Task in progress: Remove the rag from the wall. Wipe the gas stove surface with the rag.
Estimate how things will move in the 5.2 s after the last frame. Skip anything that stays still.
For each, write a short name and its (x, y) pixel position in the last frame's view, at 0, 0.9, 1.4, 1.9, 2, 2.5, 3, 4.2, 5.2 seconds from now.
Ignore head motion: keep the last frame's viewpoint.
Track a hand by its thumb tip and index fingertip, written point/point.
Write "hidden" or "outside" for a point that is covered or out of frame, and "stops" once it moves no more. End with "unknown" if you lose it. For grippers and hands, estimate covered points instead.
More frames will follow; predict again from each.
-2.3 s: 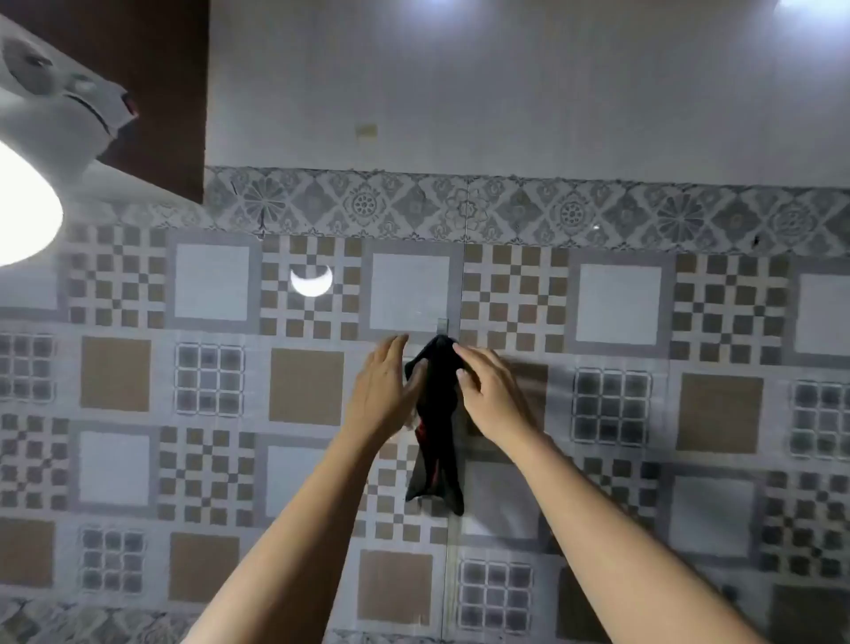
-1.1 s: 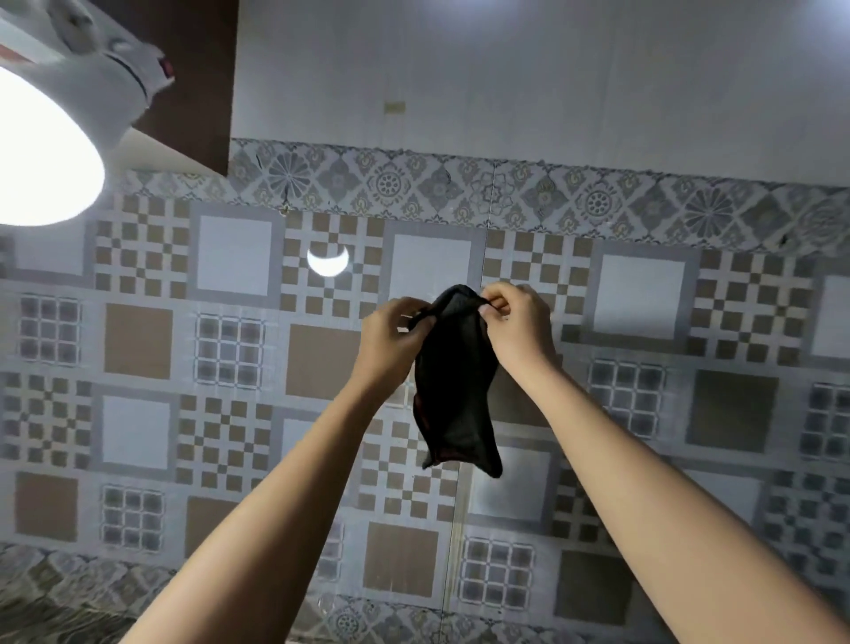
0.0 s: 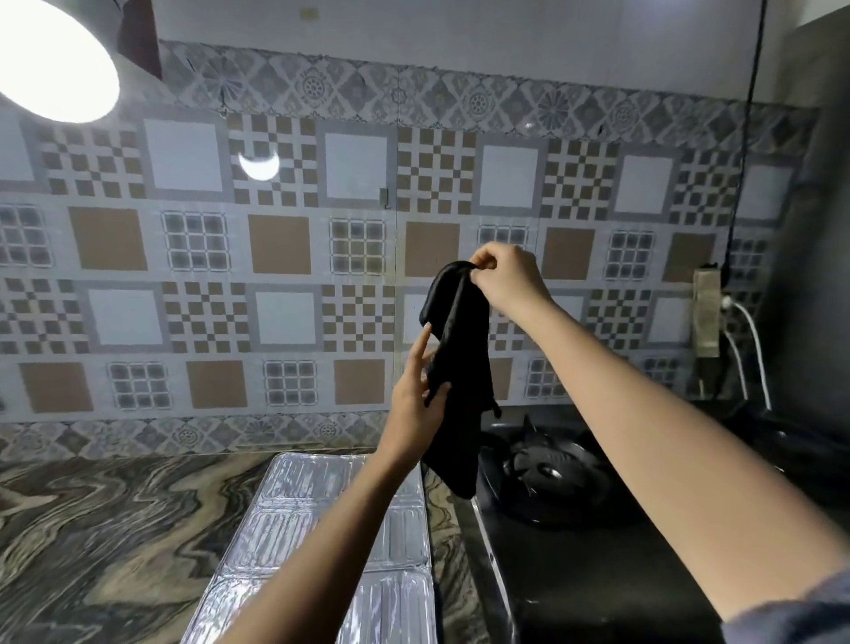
black and red rag: (460, 376) (441, 405) (515, 396) (505, 386) (497, 379) (510, 345) (476, 421) (466, 430) (548, 423)
left hand: (449, 381)/(429, 321) (444, 321)/(453, 289) (496, 355)/(498, 335) (480, 331)/(480, 320) (472, 329)/(478, 319) (462, 441)/(447, 433) (473, 459)/(459, 443) (472, 432)/(458, 410) (491, 408)/(480, 403)
right hand: (480, 269)/(470, 268) (463, 339)/(451, 327) (525, 318)/(508, 313) (522, 324)/(511, 321) (507, 313)/(498, 310) (503, 291)/(496, 291) (464, 397)/(458, 397) (450, 403)/(441, 402) (534, 399)/(525, 398)

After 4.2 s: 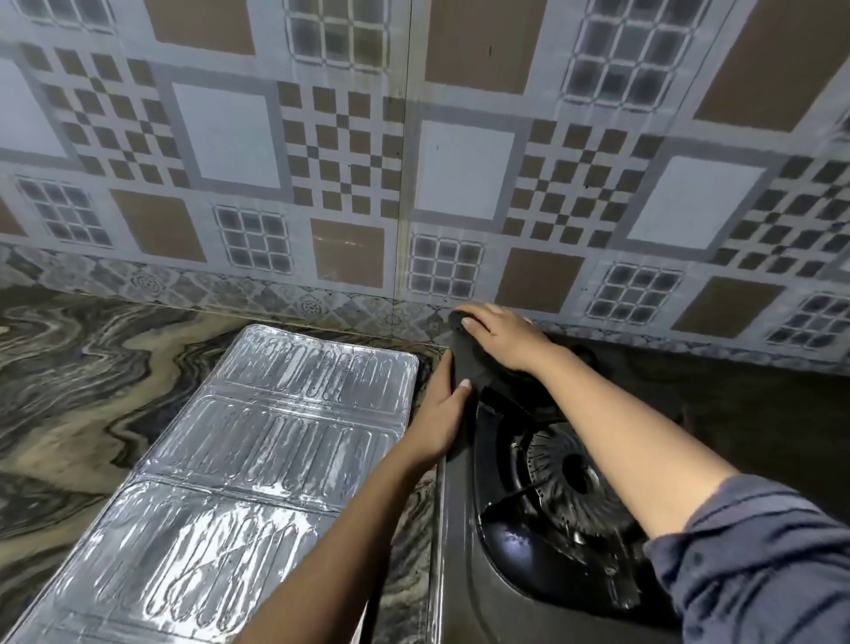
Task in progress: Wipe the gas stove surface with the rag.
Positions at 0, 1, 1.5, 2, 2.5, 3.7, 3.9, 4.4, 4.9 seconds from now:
black and red rag: (483, 351) (617, 364) (709, 382) (784, 386) (848, 391) (794, 408) (795, 421) (761, 442) (793, 468)
left hand: (477, 381)/(469, 337) (525, 336)/(511, 322) (597, 342)/(581, 346) (696, 358)/(676, 355) (737, 364)/(722, 360) (685, 372)/(672, 346) (678, 376)/(664, 344) (647, 374)/(634, 341) (645, 371)/(632, 341)
right hand: (463, 317)/(454, 308) (597, 336)/(585, 326) (687, 349)/(673, 337) (787, 353)/(771, 350) outside/(843, 365) (801, 378)/(832, 366) (796, 389)/(824, 376) (733, 404)/(729, 376) (763, 445)/(735, 407)

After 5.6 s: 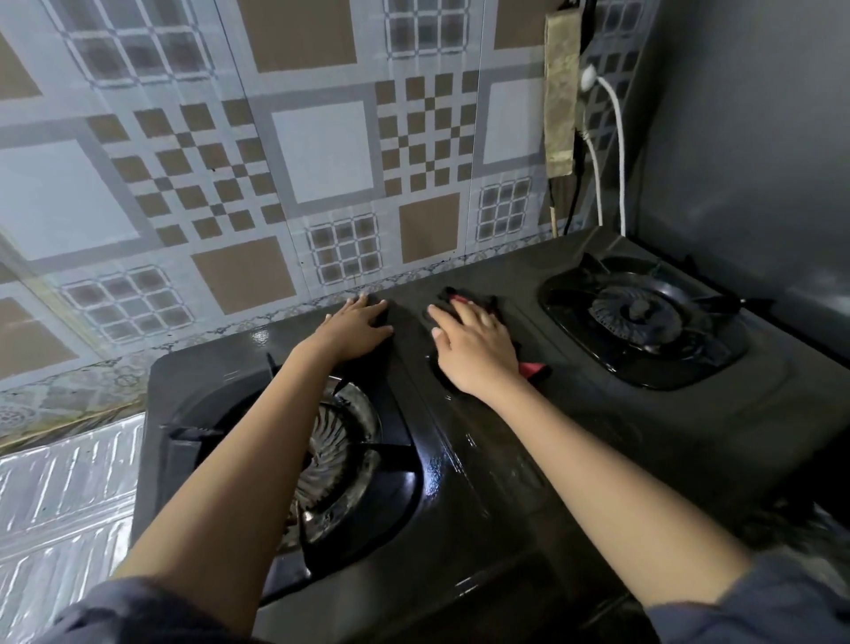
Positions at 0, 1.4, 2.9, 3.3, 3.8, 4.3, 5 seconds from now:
black and red rag: (478, 341) (547, 361) (569, 453) (582, 410) (646, 495) (748, 436) (801, 369)
left hand: (393, 327)/(385, 297) (448, 363)/(434, 327) (445, 380)/(442, 350) (468, 386)/(458, 353) (492, 398)/(481, 371) (534, 374)/(522, 354) (561, 360)/(544, 344)
right hand: (435, 327)/(429, 302) (519, 341)/(512, 312) (536, 446)/(507, 409) (552, 381)/(544, 347) (621, 496)/(585, 457) (737, 430)/(701, 404) (804, 358)/(784, 336)

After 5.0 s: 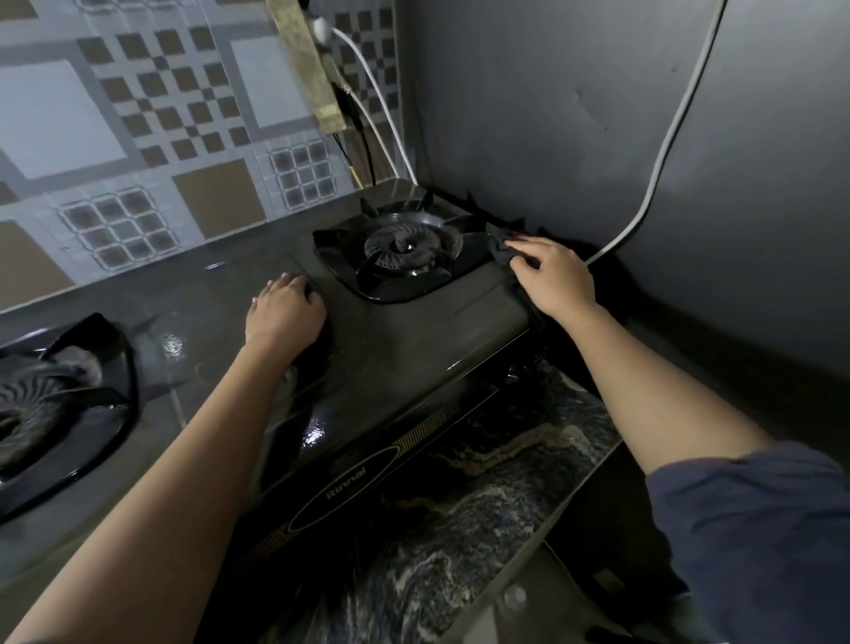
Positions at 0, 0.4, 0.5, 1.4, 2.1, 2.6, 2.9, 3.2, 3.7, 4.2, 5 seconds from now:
black and red rag: (522, 266) (536, 283) (525, 291) (406, 339) (314, 371) (257, 349) (231, 368) (220, 406) (161, 485) outside outside
left hand: (310, 292)/(308, 284) (314, 311)/(301, 290) (309, 321)/(294, 297) (322, 411)/(266, 358) (113, 595)/outside outside outside outside outside outside outside
right hand: (517, 255)/(509, 241) (525, 275)/(533, 257) (514, 285)/(521, 266) (366, 333)/(359, 302) (272, 383)/(258, 348) (207, 353)/(199, 324) (183, 379)/(160, 361) (169, 426)/(146, 397) (108, 515)/(87, 473) outside outside

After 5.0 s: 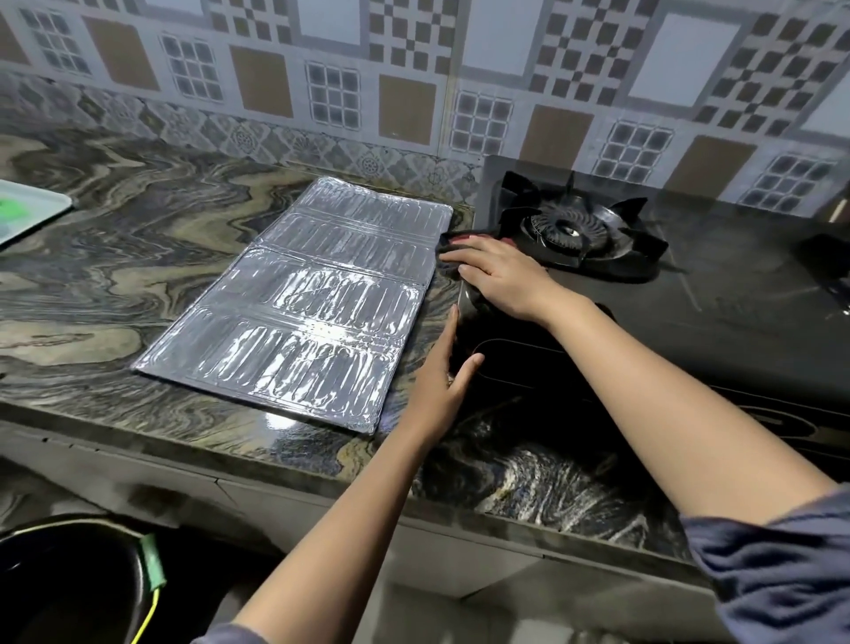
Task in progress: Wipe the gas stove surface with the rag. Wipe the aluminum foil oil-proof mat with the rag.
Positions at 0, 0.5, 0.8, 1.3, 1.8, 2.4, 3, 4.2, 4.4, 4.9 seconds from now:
black and red rag: (482, 266) (510, 305) (536, 311) (667, 332) (733, 343) (846, 371) (731, 285) (412, 222) (412, 231) (422, 222)
left hand: (483, 353)/(457, 305) (477, 356)/(453, 316) (479, 354)/(455, 313) (486, 352)/(452, 309) (497, 310)/(460, 278) (500, 307)/(462, 278) (426, 269)/(406, 243) (281, 228)/(271, 216) (281, 231)/(270, 213) (278, 227)/(277, 212)
right hand: (459, 265)/(441, 256) (471, 320)/(454, 284) (507, 331)/(495, 288) (635, 328)/(633, 306) (703, 338)/(698, 318) (834, 350)/(816, 336) (744, 251)/(740, 240) (425, 183)/(433, 182) (413, 209)/(421, 206) (413, 207)/(427, 201)

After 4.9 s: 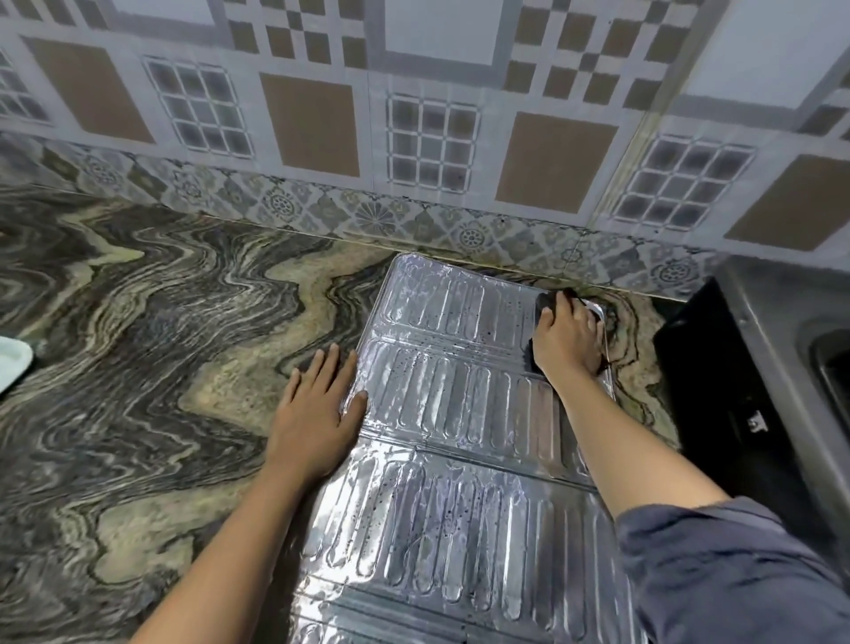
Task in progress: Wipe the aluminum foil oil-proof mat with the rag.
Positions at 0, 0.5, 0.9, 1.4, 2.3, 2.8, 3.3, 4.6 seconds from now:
black and red rag: (562, 331) (521, 315) (464, 303) (398, 300) (555, 346) (560, 351) (481, 340) (542, 406)
left hand: (365, 392)/(351, 345) (365, 389)/(352, 342) (363, 389)/(350, 341) (361, 384)/(346, 338) (364, 386)/(349, 345) (373, 427)/(353, 381) (373, 448)/(348, 393) (356, 456)/(336, 402)
right hand: (551, 309)/(565, 293) (506, 295)/(522, 279) (447, 284)/(460, 265) (375, 292)/(368, 273) (544, 332)/(549, 312) (547, 337)/(547, 315) (457, 327)/(466, 299) (521, 393)/(529, 361)

